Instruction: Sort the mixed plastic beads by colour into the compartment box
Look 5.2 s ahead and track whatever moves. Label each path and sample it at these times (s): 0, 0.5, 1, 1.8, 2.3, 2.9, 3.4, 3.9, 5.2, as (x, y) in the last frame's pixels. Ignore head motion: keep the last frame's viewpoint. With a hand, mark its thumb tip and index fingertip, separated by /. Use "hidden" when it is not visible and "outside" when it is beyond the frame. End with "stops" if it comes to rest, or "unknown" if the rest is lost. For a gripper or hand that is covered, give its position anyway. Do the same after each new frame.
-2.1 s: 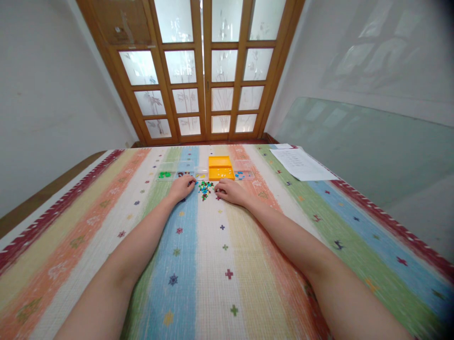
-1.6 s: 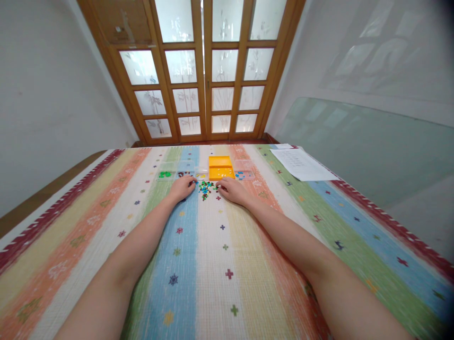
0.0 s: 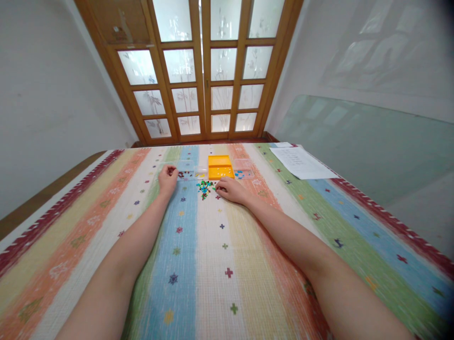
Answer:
green plastic bead: (176, 170) (160, 170) hidden hidden hidden hidden hidden hidden hidden
dark brown plastic bead: hidden hidden hidden (212, 187) (184, 172) (183, 173) hidden hidden hidden
blue plastic bead: hidden hidden hidden hidden hidden hidden hidden (216, 186) (240, 170)
left hand: (177, 171)/(176, 169) (162, 170)/(161, 168) (207, 186)/(208, 186) (211, 190)/(213, 189) (184, 173)/(185, 172) (184, 175)/(186, 171) (198, 185)/(198, 186) (209, 188)/(210, 186) (210, 190)/(212, 190)
right hand: (218, 191)/(217, 192) (218, 191)/(216, 191) (222, 184)/(218, 185) (223, 183)/(219, 184) (223, 184)/(219, 185) (222, 185)/(218, 185) (222, 185)/(218, 186) (218, 188)/(216, 188) (241, 170)/(241, 173)

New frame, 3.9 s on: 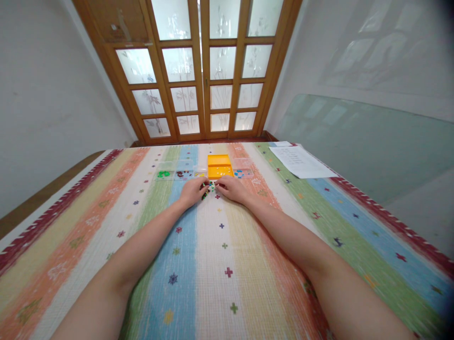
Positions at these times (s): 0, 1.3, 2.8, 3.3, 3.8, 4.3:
blue plastic bead: (216, 185) (240, 169) hidden hidden hidden hidden
green plastic bead: hidden hidden (174, 170) (160, 170) stops
left hand: (208, 187)/(210, 186) (209, 190)/(212, 190) (175, 169)/(176, 169) (162, 169)/(164, 168) stops
right hand: (217, 187)/(215, 188) (240, 170)/(240, 173) (224, 182)/(223, 184) stops

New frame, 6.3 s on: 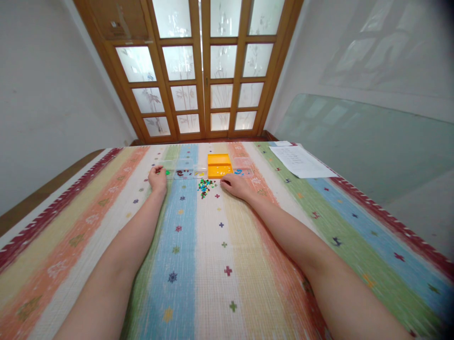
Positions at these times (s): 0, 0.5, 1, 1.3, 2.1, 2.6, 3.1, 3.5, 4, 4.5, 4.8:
blue plastic bead: hidden hidden hidden hidden hidden (209, 190) (210, 188) (239, 167) hidden hidden hidden
right hand: (223, 183)/(222, 185) (223, 183)/(222, 186) (223, 183)/(222, 186) (223, 182)/(222, 185) (219, 188)/(217, 190) (212, 195)/(210, 195) (212, 191)/(211, 193) (240, 169)/(237, 169) (234, 172)/(231, 170) (231, 174)/(228, 173) (231, 174)/(227, 174)

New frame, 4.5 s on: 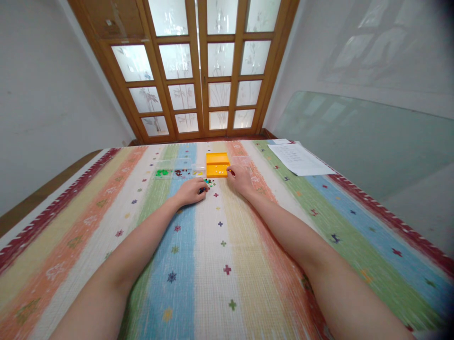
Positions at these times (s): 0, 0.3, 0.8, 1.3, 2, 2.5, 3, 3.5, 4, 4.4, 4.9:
yellow plastic bead: hidden hidden hidden (205, 190) (195, 176) hidden hidden hidden hidden hidden hidden
yellow plastic bead: hidden hidden hidden hidden hidden hidden (207, 187) (202, 178) (193, 173) hidden hidden
left hand: (204, 193)/(208, 192) (202, 193)/(207, 191) (202, 192)/(207, 192) (202, 194)/(206, 194) (195, 179)/(196, 179) (204, 187)/(206, 188) (206, 189)/(208, 190) (202, 181)/(204, 181) (191, 174)/(193, 173) (194, 177)/(198, 171) (196, 180)/(198, 178)

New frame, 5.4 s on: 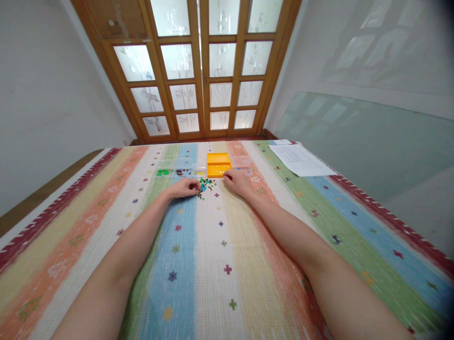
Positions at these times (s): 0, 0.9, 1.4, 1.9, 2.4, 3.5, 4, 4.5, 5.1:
yellow plastic bead: (199, 189) (195, 179) (192, 173) hidden hidden hidden hidden hidden hidden
left hand: (197, 194)/(200, 193) (196, 182)/(195, 182) (193, 174)/(193, 174) (194, 173)/(196, 168) (200, 182)/(201, 183) (204, 185)/(208, 184) (207, 187)/(210, 186) (211, 192)/(214, 192) (216, 194)/(217, 195)

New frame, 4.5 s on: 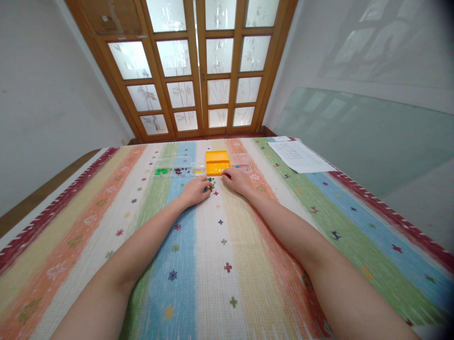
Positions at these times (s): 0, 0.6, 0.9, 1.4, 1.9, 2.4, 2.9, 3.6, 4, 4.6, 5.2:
yellow plastic bead: hidden (214, 192) (207, 180) hidden hidden hidden hidden hidden hidden hidden hidden
yellow plastic bead: hidden hidden hidden hidden hidden (208, 187) (204, 177) hidden hidden hidden hidden
left hand: (210, 190)/(213, 190) (215, 192)/(216, 194) (207, 184)/(209, 183) (193, 174)/(195, 167) (201, 180)/(204, 180) (208, 187)/(209, 188) (203, 179)/(205, 180) (194, 176)/(196, 166) (202, 181)/(204, 182) (210, 189)/(212, 189) (211, 190)/(213, 191)

